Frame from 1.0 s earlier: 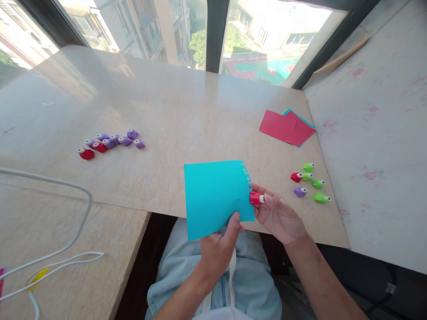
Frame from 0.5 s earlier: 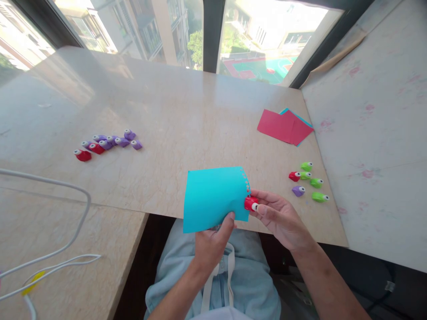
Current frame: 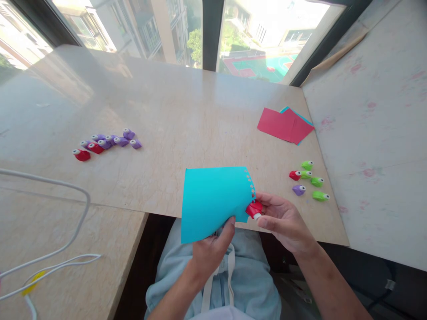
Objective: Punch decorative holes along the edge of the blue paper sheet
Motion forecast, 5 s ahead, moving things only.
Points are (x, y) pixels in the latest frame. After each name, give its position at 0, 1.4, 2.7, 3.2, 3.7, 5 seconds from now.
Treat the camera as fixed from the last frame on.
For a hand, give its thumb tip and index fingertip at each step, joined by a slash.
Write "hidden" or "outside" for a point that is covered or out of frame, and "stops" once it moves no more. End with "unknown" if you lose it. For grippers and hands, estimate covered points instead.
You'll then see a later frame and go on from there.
blue paper sheet: hidden (213, 194) (209, 176) stops
red craft punch: (254, 210) (247, 208) (236, 191) (236, 191) (237, 190) (244, 191)
right hand: (258, 219)/(248, 195) (250, 207)/(238, 196) (237, 188)/(234, 185) (237, 188)/(233, 182) (240, 186)/(237, 186) (246, 185)/(236, 187)

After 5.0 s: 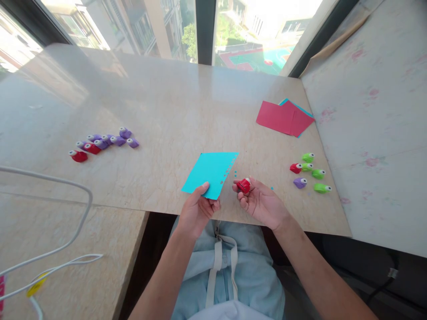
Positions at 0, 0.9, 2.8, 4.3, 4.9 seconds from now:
blue paper sheet: (210, 173) (209, 177) (201, 180) (196, 188) (200, 186)
red craft punch: (244, 186) (270, 182) hidden hidden hidden
purple craft punch: (133, 143) (133, 143) (133, 143) (138, 152) (162, 153)
left hand: (211, 184)/(212, 191) (215, 187)/(213, 190) (204, 189)/(215, 194) (203, 196)/(216, 199) (208, 191)/(216, 195)
right hand: (246, 180)/(236, 183) (278, 177)/(267, 180) (224, 169)/(226, 165) (140, 157)/(137, 152) (156, 160)/(160, 153)

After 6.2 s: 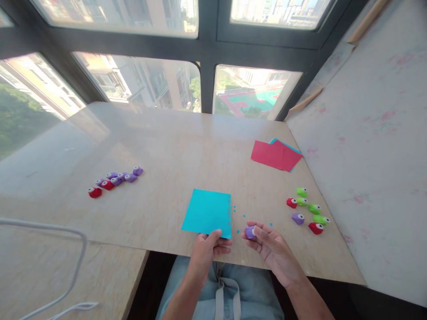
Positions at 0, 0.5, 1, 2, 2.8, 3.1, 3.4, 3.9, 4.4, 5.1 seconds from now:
blue paper sheet: (208, 212) (209, 215) (211, 217) (217, 220) stops
purple craft punch: (251, 233) (245, 234) (245, 236) (245, 235) (242, 239) stops
left hand: (225, 228)/(225, 237) (228, 230)/(227, 239) (232, 236)/(230, 245) (235, 237)/(233, 248) (236, 240)/(234, 252) (235, 239)/(234, 253) (236, 240)/(234, 253) (236, 239)/(234, 250) stops
right hand: (255, 228)/(248, 224) (249, 231)/(242, 227) (252, 235)/(240, 228) (249, 235)/(243, 228) (246, 239)/(239, 230) (246, 240)/(239, 229) (247, 237)/(241, 228) (245, 240)/(239, 229) (244, 240)/(238, 229) (241, 236)/(241, 222)

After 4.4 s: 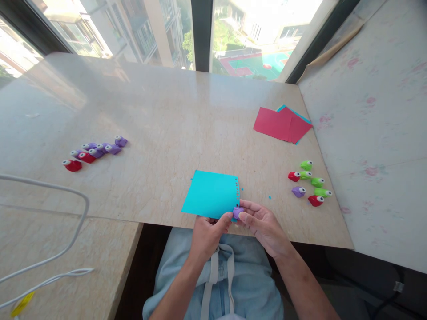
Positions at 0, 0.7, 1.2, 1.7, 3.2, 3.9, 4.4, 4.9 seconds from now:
purple craft punch: (238, 212) (236, 211) (237, 208) (243, 206) (295, 203) (309, 206) (312, 207) (305, 214)
right hand: (241, 213)/(234, 202) (238, 210)/(238, 195) (241, 206)/(239, 197) (249, 203)/(241, 200) (304, 197)/(290, 200) (303, 207)/(306, 199) (309, 210)/(314, 205) unknown

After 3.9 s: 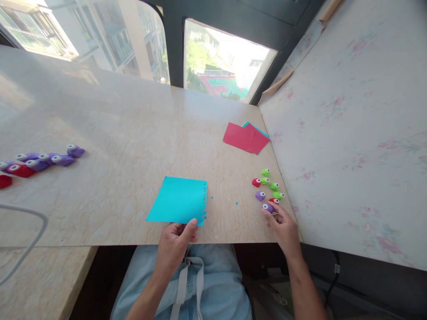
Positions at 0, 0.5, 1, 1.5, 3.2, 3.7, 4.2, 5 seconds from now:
blue paper sheet: (179, 201) (179, 201) (180, 203) (175, 204) hidden hidden (162, 189) (170, 195)
purple craft punch: (268, 209) (271, 210) (267, 211) (260, 214) stops
purple craft punch: (63, 160) (63, 160) (63, 160) (63, 160) hidden (74, 189) (130, 223) (205, 219)
left hand: (196, 220)/(194, 230) (196, 219)/(196, 229) (193, 221)/(196, 233) (187, 222)/(192, 230) unknown

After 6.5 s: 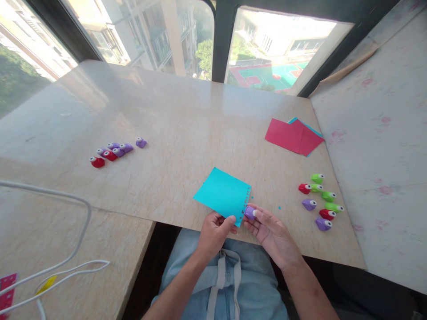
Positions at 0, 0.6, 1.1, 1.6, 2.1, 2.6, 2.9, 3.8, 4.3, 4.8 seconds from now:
left hand: (236, 216)/(236, 221) (234, 214)/(234, 222) (236, 214)/(234, 221) (236, 216)/(236, 222) (237, 220)/(238, 226) (238, 220)/(238, 224) (238, 222)/(240, 222) (236, 223)/(241, 223) (237, 223)/(239, 227) (236, 222)/(238, 232)
right hand: (257, 212)/(249, 206) (256, 212)/(248, 206) (258, 212)/(250, 206) (256, 212)/(250, 206) (254, 212)/(248, 205) (253, 211)/(247, 205) (253, 212)/(246, 208) (250, 212)/(244, 204) stops

